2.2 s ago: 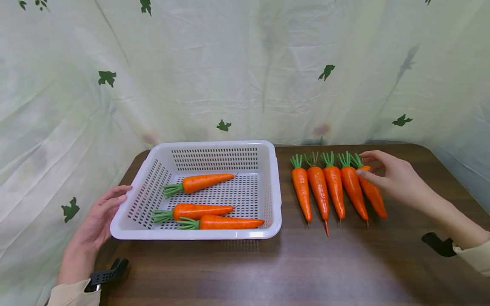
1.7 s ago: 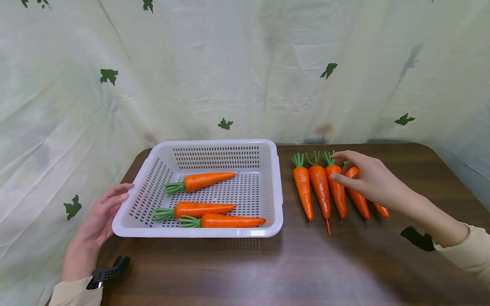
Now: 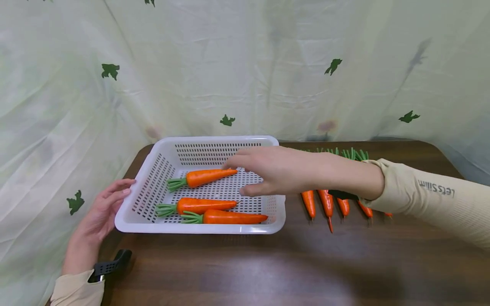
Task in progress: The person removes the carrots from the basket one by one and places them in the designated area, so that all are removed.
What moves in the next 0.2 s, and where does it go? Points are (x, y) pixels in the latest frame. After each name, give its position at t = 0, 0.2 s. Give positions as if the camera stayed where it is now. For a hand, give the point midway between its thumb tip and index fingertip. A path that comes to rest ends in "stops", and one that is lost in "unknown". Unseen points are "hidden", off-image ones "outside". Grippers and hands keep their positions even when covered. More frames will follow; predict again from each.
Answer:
right hand: (226, 184) (212, 178)

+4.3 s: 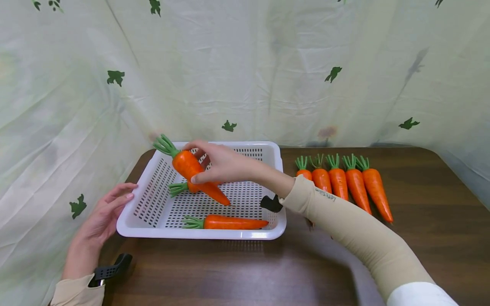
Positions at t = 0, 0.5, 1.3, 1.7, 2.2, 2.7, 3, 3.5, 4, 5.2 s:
orange carrot with green top: (196, 173) (204, 160) (232, 154) (254, 156) (281, 160) (311, 165) (331, 168) (360, 172) (385, 177) (400, 190)
right hand: (181, 167) (190, 150) (222, 141) (243, 143) (270, 147) (300, 153) (320, 156) (349, 159) (374, 163) (386, 178)

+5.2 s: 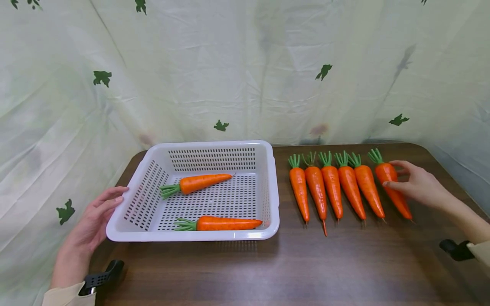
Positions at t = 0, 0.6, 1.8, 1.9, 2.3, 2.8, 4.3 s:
right hand: (378, 174) (374, 175) (366, 163) (362, 163) (340, 163) (310, 171) (232, 168)

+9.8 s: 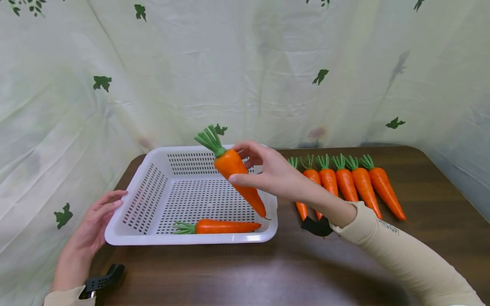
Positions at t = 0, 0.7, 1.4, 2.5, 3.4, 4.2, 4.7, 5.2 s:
orange carrot with green top: (239, 177) (285, 188) (327, 197) (391, 187) (410, 184) (402, 186) stops
right hand: (223, 166) (270, 179) (312, 186) (377, 173) (395, 170) (389, 174) (390, 175) (396, 171)

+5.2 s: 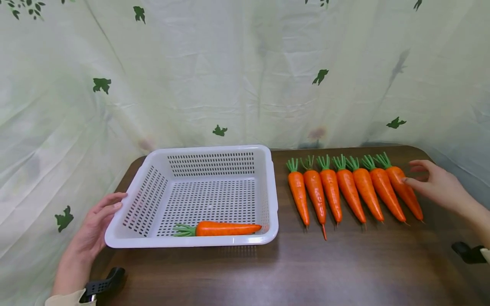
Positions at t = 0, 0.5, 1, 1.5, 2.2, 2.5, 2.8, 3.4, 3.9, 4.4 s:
right hand: (397, 171) (386, 167) (360, 166) (326, 177) (272, 196) (253, 204) (231, 214) (207, 221) (203, 228) (202, 223)

